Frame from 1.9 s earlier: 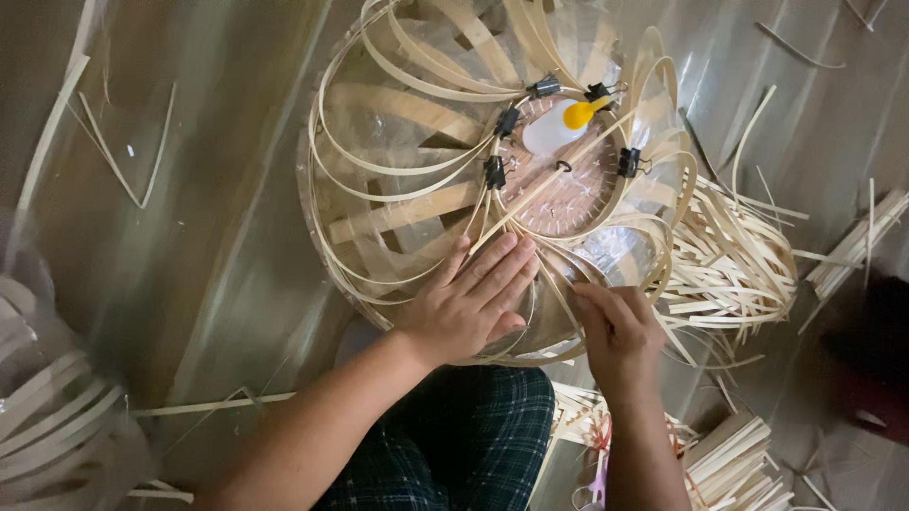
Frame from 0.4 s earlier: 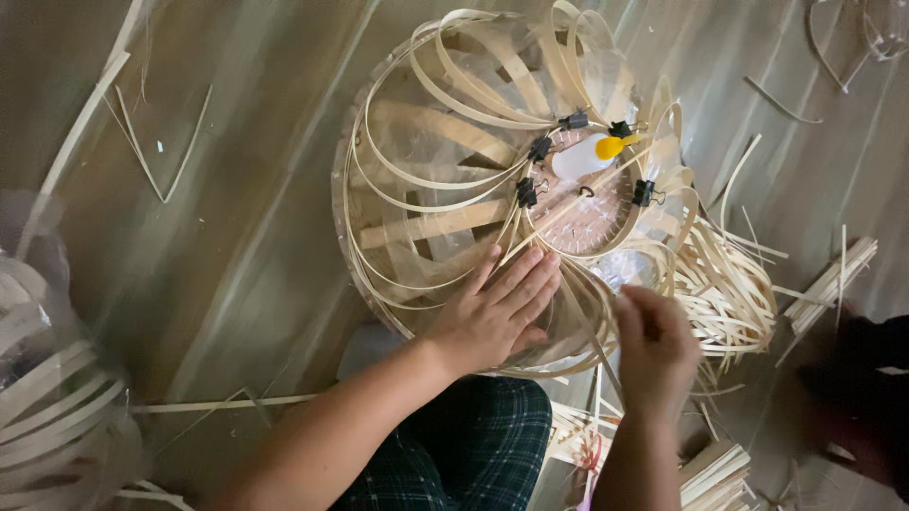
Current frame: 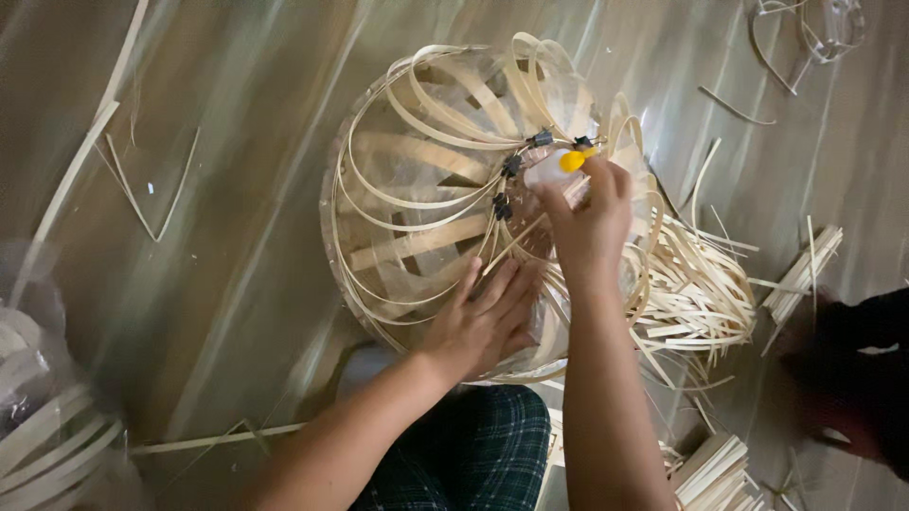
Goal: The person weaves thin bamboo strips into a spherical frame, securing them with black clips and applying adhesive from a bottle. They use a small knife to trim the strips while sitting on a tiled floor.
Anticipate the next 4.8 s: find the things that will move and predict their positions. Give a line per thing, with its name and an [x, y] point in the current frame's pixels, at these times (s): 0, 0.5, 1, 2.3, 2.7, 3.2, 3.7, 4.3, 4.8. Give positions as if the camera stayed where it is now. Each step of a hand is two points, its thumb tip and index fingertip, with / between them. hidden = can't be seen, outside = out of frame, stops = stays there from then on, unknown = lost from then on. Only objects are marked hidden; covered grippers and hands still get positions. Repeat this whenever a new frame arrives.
glue bottle with yellow nozzle: [557, 168] [579, 308] [560, 309] [567, 306] [568, 306] [589, 181] [561, 171] stops
right hand: [540, 185]/[581, 155] [567, 323]/[585, 288] [552, 316]/[576, 297] [555, 312]/[582, 294] [561, 313]/[584, 298] [563, 202]/[586, 189] [604, 243]/[595, 242] [538, 266]/[546, 250] [549, 257]/[558, 239]

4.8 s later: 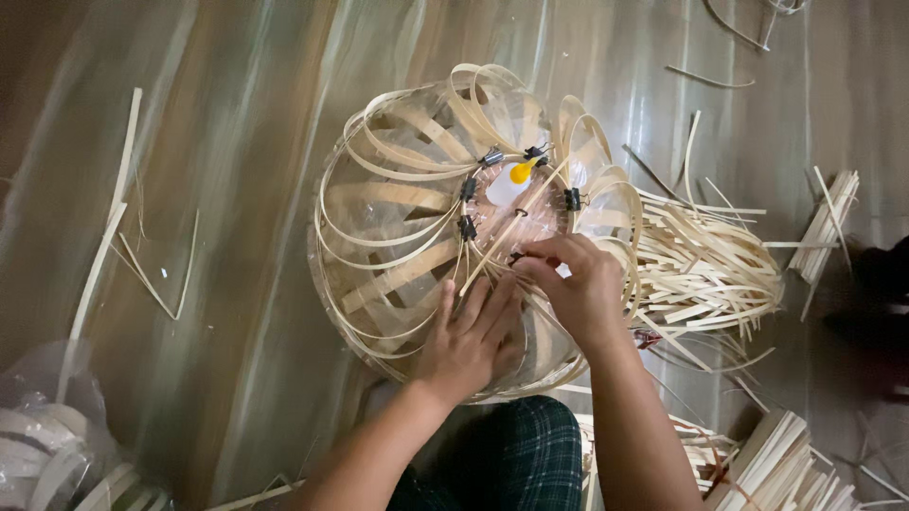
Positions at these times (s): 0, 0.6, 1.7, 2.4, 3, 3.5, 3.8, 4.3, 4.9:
round woven bamboo frame: [473, 236] [473, 236] [473, 236] [495, 229] [490, 236] [477, 231] [471, 232] [465, 239] [438, 226]
black binder clip: [517, 260] [494, 271] [543, 258] stops
left hand: [517, 345]/[515, 292] [516, 345]/[514, 293] [517, 352]/[515, 297] [413, 406]/[424, 381] [416, 403]/[432, 372] [407, 402]/[430, 375] [408, 404]/[440, 379] [407, 402]/[433, 375] [374, 396]/[369, 364]
right hand: [519, 265]/[524, 246] [498, 263]/[502, 249] [598, 447]/[615, 399] [500, 394]/[496, 381] [477, 378]/[484, 373] [537, 381]/[549, 385] [607, 404]/[605, 401] [493, 388]/[498, 386] [535, 368]/[537, 360]

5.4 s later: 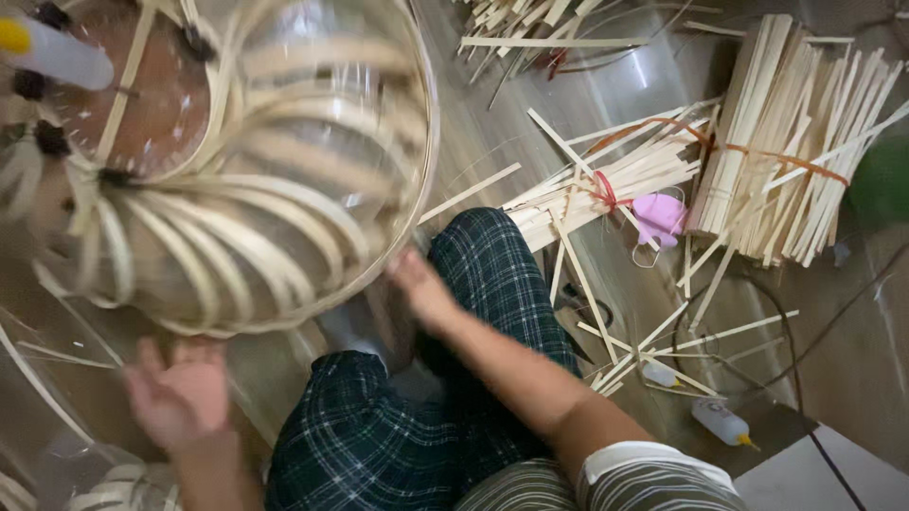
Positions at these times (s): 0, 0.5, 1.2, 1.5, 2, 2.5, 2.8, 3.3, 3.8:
round woven bamboo frame: [192, 128] [194, 158] [194, 131] [221, 114] [222, 119] stops
black binder clip: [116, 177] [116, 177] [116, 177] [116, 177] [116, 177] [20, 212] [47, 199] [78, 179] [79, 184]
thin bamboo strip: hidden hidden [651, 112] [382, 225] [272, 192] [24, 143] [34, 131] [53, 109] [48, 129]
left hand: [125, 371]/[151, 344] [102, 371]/[118, 339] [213, 300]/[188, 267] [242, 273]/[201, 231] [211, 270]/[157, 236] [205, 272]/[155, 233] [204, 275]/[161, 229] stops
right hand: [393, 263]/[383, 250] [540, 219]/[559, 199] [640, 149]/[629, 154] [418, 249]/[399, 228] [311, 237]/[301, 214] [39, 190]/[65, 157] [42, 177]/[76, 155] [61, 160]/[105, 150] [46, 169]/[84, 152]

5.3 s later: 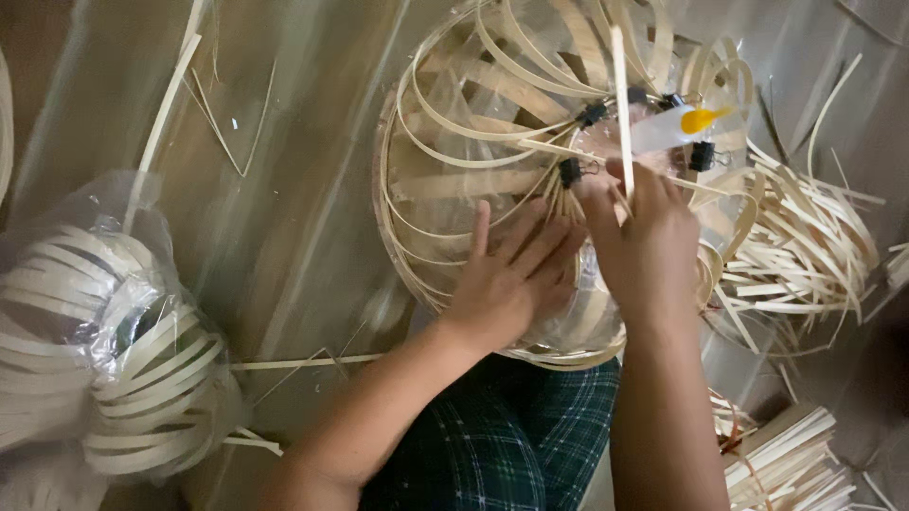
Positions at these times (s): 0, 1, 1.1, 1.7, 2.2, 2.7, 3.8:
thin bamboo strip: [628, 170] [683, 160] [735, 246] [621, 355] [674, 350] [662, 344] [670, 486]
left hand: [565, 290]/[577, 235] [569, 287]/[572, 228] [569, 291]/[573, 231] [562, 288]/[584, 238] [567, 290]/[584, 243] [574, 293]/[584, 240] [574, 307]/[586, 248]
right hand: [588, 187]/[614, 177] [658, 191]/[652, 176] [699, 241]/[682, 225] [608, 324]/[623, 304] [606, 307]/[614, 274] [594, 293]/[605, 262] [714, 471]/[692, 440]

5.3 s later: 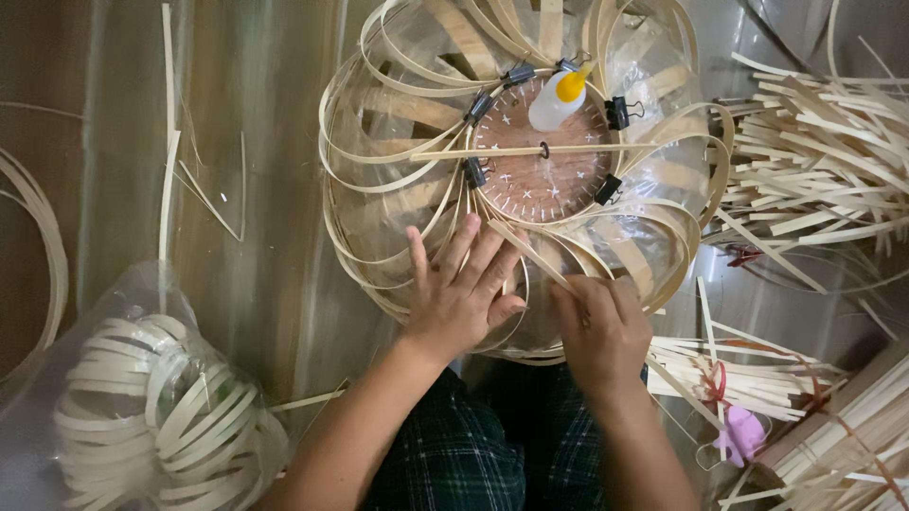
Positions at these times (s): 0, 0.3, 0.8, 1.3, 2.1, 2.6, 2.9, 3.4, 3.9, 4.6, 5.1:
thin bamboo strip: [565, 284] [571, 280] [581, 271] [570, 265] [557, 286] [563, 293] [556, 276] [580, 279] [558, 260] [547, 272] [561, 314]
right hand: [558, 286]/[571, 280] [574, 294]/[586, 275] [606, 302]/[593, 276] [585, 289]/[579, 269] [577, 290]/[569, 267] [571, 304]/[577, 291] [547, 287]/[559, 286] [600, 304]/[599, 273] [575, 277]/[568, 259] [555, 266]/[555, 250] [574, 231]/[575, 211]

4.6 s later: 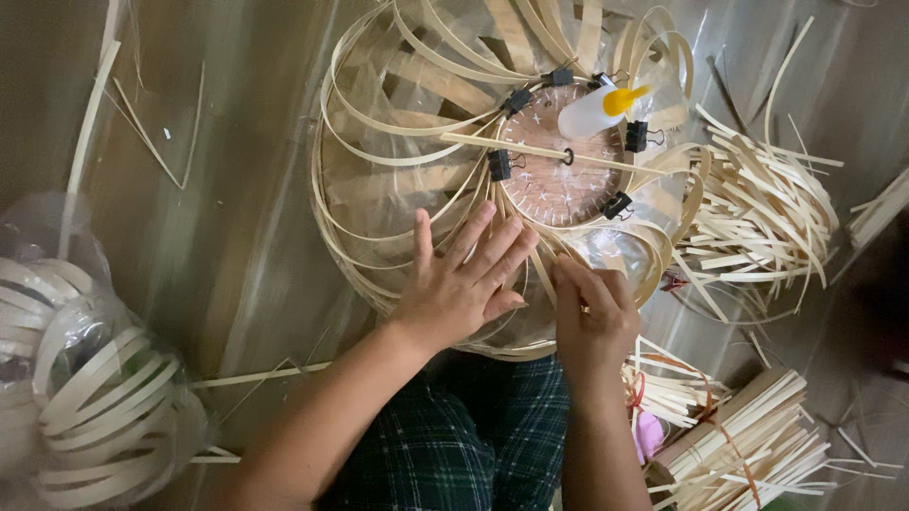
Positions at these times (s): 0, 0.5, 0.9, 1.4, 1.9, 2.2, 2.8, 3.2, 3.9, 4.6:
glue bottle with yellow nozzle: [595, 112] [595, 112] [597, 112] [668, 208] [562, 281] [561, 275] [562, 278] [557, 271] [572, 284] [631, 250]
thin bamboo strip: [557, 277] [565, 319] [565, 322] [562, 327] hidden hidden hidden hidden hidden [574, 314]
right hand: [564, 273]/[568, 257] [596, 242]/[608, 224] [587, 150]/[641, 100] [646, 215]/[664, 190] [540, 292]/[572, 258] [537, 281]/[567, 251] [540, 280]/[571, 251] [536, 277]/[569, 249] [548, 286]/[581, 260] [608, 266]/[635, 231]

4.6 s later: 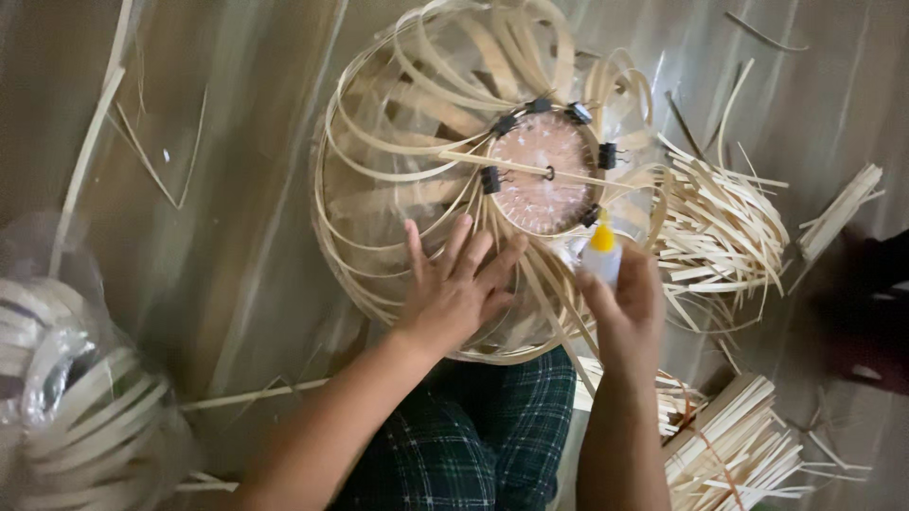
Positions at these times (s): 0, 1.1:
glue bottle with yellow nozzle: [601, 260] [558, 146]
right hand: [582, 272]/[604, 241] [588, 220]/[595, 245]

